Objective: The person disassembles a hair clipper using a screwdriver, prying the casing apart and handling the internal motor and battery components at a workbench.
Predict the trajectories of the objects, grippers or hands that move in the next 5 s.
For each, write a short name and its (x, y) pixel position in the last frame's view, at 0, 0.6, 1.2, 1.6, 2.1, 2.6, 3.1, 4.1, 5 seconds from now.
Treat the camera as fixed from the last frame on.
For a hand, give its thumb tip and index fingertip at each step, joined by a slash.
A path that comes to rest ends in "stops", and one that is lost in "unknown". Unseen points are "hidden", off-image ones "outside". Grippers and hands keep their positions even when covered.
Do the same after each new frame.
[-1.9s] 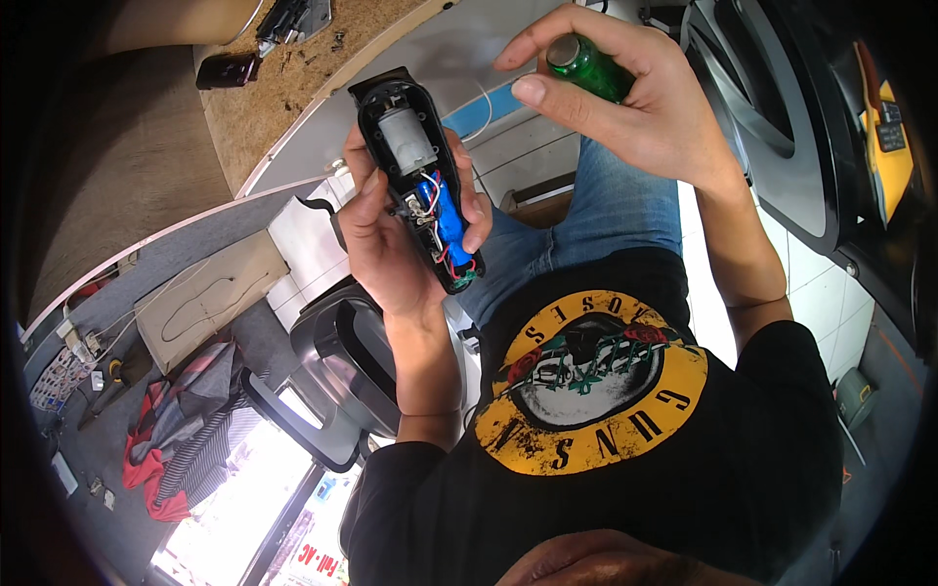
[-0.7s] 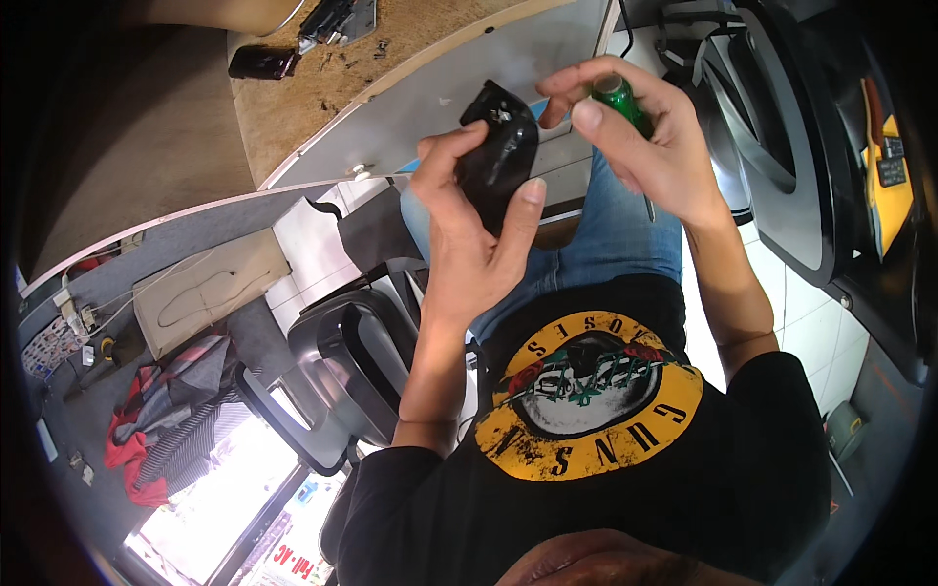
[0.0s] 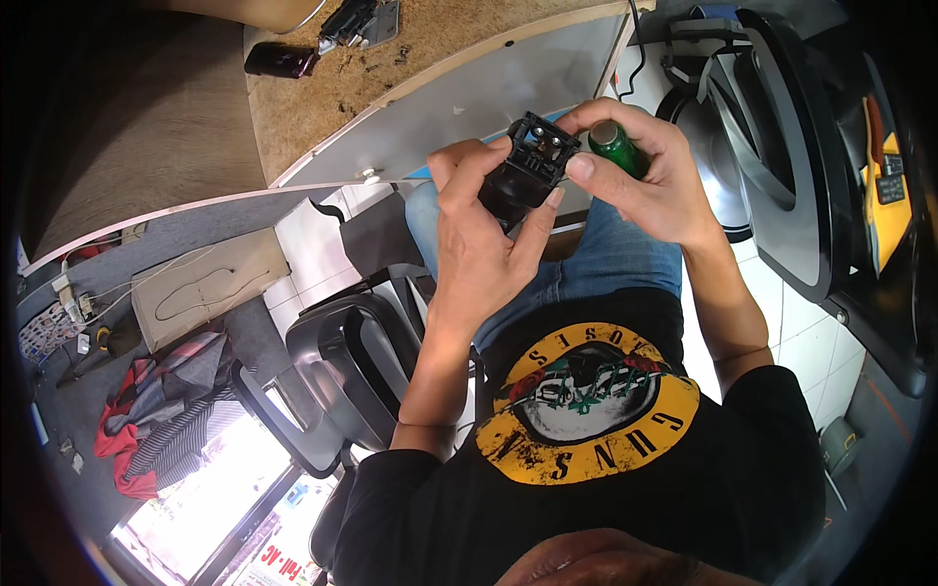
opened black hair clipper with blue battery: (525, 173) (525, 172) (458, 202) (456, 202) (452, 202) (449, 205) (452, 206) (312, 345) (300, 327)
green-handled screwdriver: (620, 149) (620, 150) (617, 154) (615, 153) (612, 153) (610, 152) (606, 152) (530, 164) (545, 178)
silver cylindrical motor: hidden hidden (449, 164) (446, 164) (443, 164) (441, 172) (445, 175) (287, 333) (279, 321)
left hand: (556, 197)/(494, 144) (554, 197)/(495, 143) (404, 193)/(476, 113) (403, 190)/(473, 113) (402, 190)/(472, 113) (395, 194)/(480, 111) (397, 199)/(475, 111) (268, 346)/(287, 305) (259, 335)/(272, 287)
right hand: (566, 169)/(560, 143) (567, 168)/(560, 144) (566, 169)/(551, 145) (564, 170)/(550, 146) (561, 170)/(547, 150) (559, 168)/(546, 148) (556, 169)/(543, 149) (528, 174)/(528, 159) (545, 181)/(556, 172)

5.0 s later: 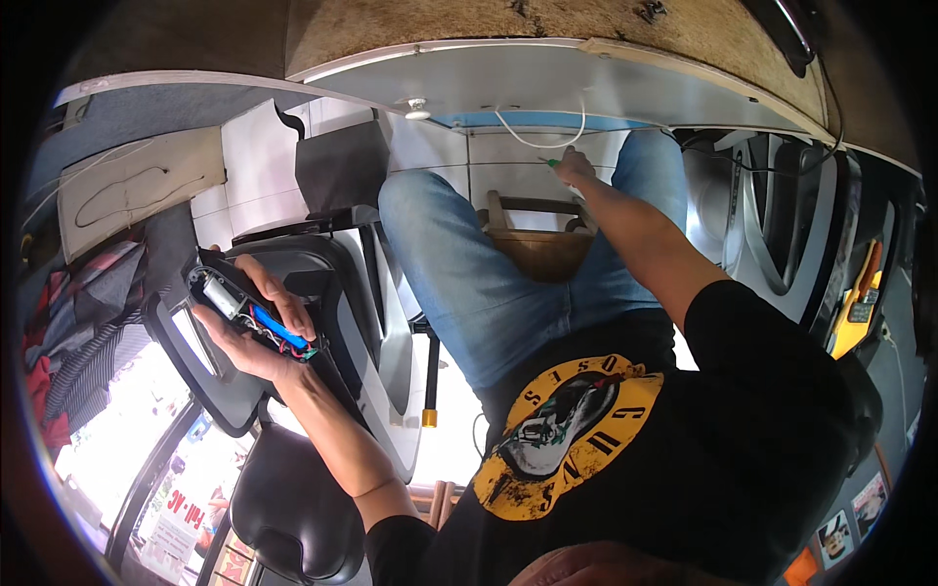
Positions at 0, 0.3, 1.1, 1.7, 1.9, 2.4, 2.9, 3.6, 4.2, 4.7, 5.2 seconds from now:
opened black hair clipper with blue battery: (252, 308) (253, 312) (253, 294) (253, 292) (254, 290) (248, 287) (250, 287) (249, 284) (250, 281) (256, 281) (265, 283)
silver cylindrical motor: (221, 294) (224, 295) (232, 275) (243, 289) (245, 288) (242, 285) (244, 285) (243, 283) (245, 279) (247, 273) (250, 269)
left hand: (191, 315)/(216, 237) (196, 317)/(226, 235) (194, 299)/(243, 226) (194, 309)/(238, 219) (204, 302)/(240, 220) (201, 303)/(236, 214) (203, 301)/(239, 217) (202, 299)/(238, 213) (202, 294)/(240, 209) (204, 289)/(243, 207) (209, 288)/(252, 209)

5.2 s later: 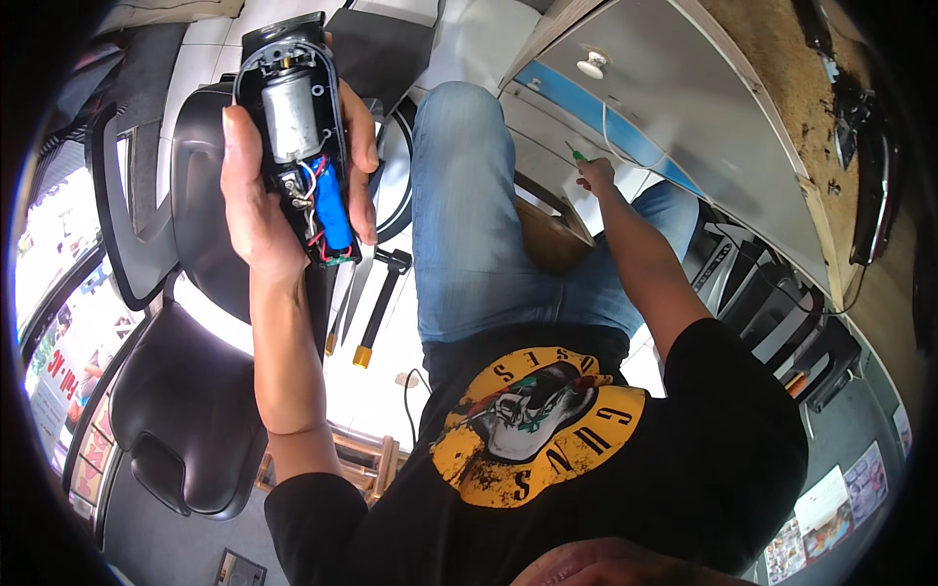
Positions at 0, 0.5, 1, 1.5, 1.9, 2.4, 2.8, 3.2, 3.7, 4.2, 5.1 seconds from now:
opened black hair clipper with blue battery: (303, 149) (302, 164) (312, 153) (522, 202) (538, 190) (576, 213) (679, 298) (787, 340) (897, 327) (896, 234) (875, 205)
green-handled screwdriver: (577, 155) (586, 161) (588, 152) (606, 168) (641, 212) (722, 299) (822, 369) hidden hidden hidden hidden
silver cylindrical motor: (292, 116) (289, 118) (299, 105) (534, 162) (547, 164) (590, 186) (713, 261) (834, 307) hidden hidden hidden
left hand: (210, 116)/(338, 30) (224, 111)/(323, 87) (239, 99)/(331, 71) (525, 144)/(529, 137) (544, 149)/(540, 145) (587, 170)/(588, 178) (703, 225)/(718, 273) (862, 290)/(830, 288) unknown
right hand: (575, 163)/(580, 172) (585, 165)/(592, 176) (591, 159)/(600, 168) (614, 181)/(621, 186) (661, 230)/(665, 232) (753, 335)/(756, 318) (849, 417)/(848, 394) unknown

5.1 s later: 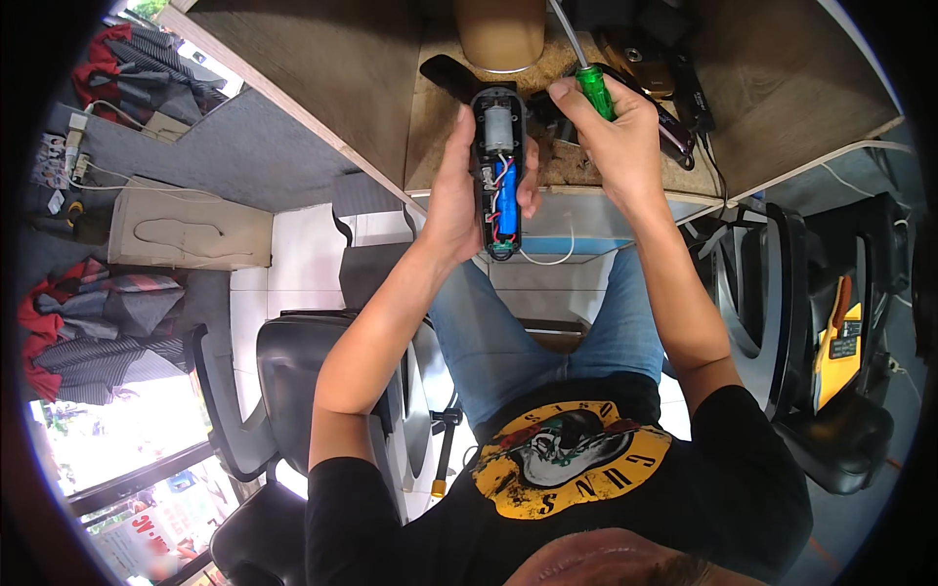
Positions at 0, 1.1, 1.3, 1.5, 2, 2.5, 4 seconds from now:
opened black hair clipper with blue battery: (500, 168) (458, 170) (475, 163) (476, 159) (473, 143) (466, 155) (471, 160)
green-handled screwdriver: (589, 78) (544, 103) (552, 103) (599, 84) (609, 105) (614, 198) (506, 165)
silver cylindrical motor: (498, 129) (461, 127) (455, 127) (466, 118) (469, 104) (467, 119) (478, 130)
left hand: (456, 113)/(516, 125) (429, 123)/(484, 146) (435, 117)/(493, 122) (437, 110)/(494, 115) (427, 95)/(489, 99) (416, 104)/(488, 128) (438, 112)/(469, 93)
right hand: (555, 90)/(554, 99) (545, 121)/(555, 119) (549, 129)/(555, 117) (574, 106)/(570, 96) (599, 136)/(604, 112) (611, 229)/(619, 184) (492, 169)/(505, 108)

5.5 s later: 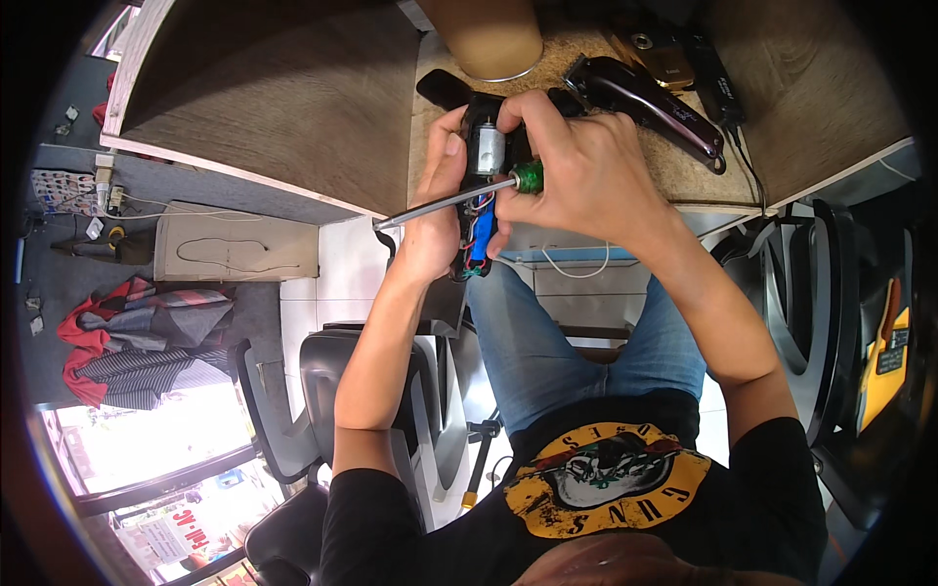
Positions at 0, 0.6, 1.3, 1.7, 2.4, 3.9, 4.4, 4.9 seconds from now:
opened black hair clipper with blue battery: (482, 185) (481, 185) (479, 178) (489, 163) (491, 168) stops
green-handled screwdriver: (513, 180) (513, 176) (521, 160) (520, 128) (521, 121) (523, 108) (513, 126) (545, 89)
silver cylindrical motor: (490, 149) (491, 151) (470, 131) (480, 121) (492, 129) (486, 122) (487, 129) (507, 118)
left hand: (448, 134)/(479, 112) (452, 131)/(491, 118) (428, 129)/(484, 122) (445, 118)/(468, 98) (451, 117)/(480, 98) (446, 116)/(481, 101) (450, 116)/(478, 99) (456, 115)/(493, 101)
right hand: (502, 191)/(518, 127) (508, 186)/(522, 130) (494, 168)/(517, 132) (492, 148)/(522, 126) (509, 150)/(527, 159) (500, 130)/(503, 103) (492, 158)/(501, 111) (510, 122)/(512, 90)

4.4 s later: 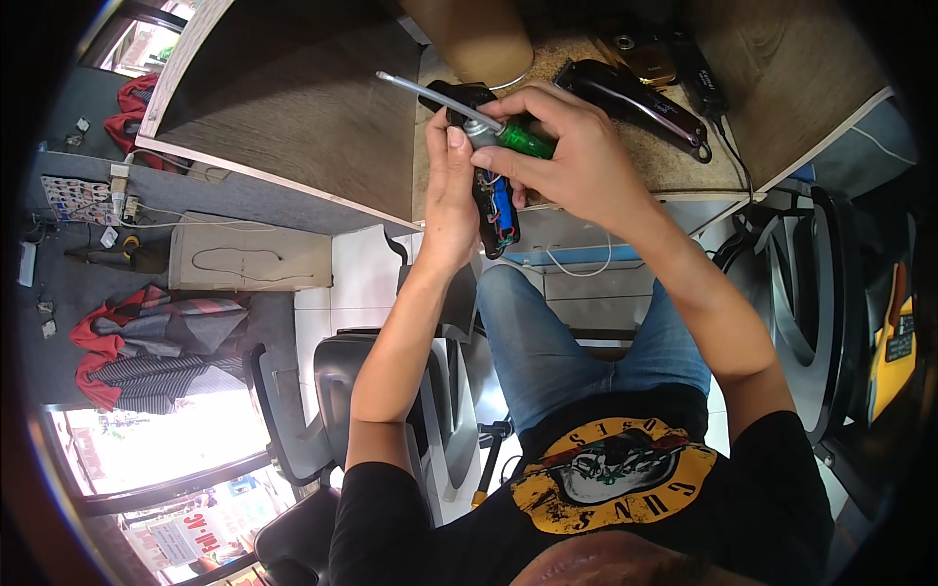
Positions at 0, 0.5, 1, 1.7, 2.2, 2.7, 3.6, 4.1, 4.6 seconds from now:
opened black hair clipper with blue battery: (488, 176) (488, 175) (473, 166) (473, 163) (472, 170) (472, 173) (494, 174) stops
green-handled screwdriver: (504, 132) (531, 97) (534, 103) (525, 121) (529, 124) (528, 117) (534, 108) (531, 109) (524, 115)
silver cylindrical motor: (481, 136) (499, 125) (502, 137) (498, 155) (498, 156) (497, 152) (495, 130) stops
left hand: (447, 126)/(473, 109) (452, 125)/(487, 111) (440, 135)/(472, 124) (471, 156)/(459, 136) (446, 181)/(454, 133) (423, 163)/(461, 141) (456, 142)/(482, 117) (459, 144)/(486, 119) (464, 144)/(484, 121)
right hand: (486, 162)/(493, 119) (500, 128)/(503, 99) (510, 139)/(505, 109) (507, 161)/(500, 128) (510, 161)/(502, 130) (508, 154)/(501, 124) (503, 129)/(503, 101) (499, 132)/(505, 101) (493, 137)/(504, 99)

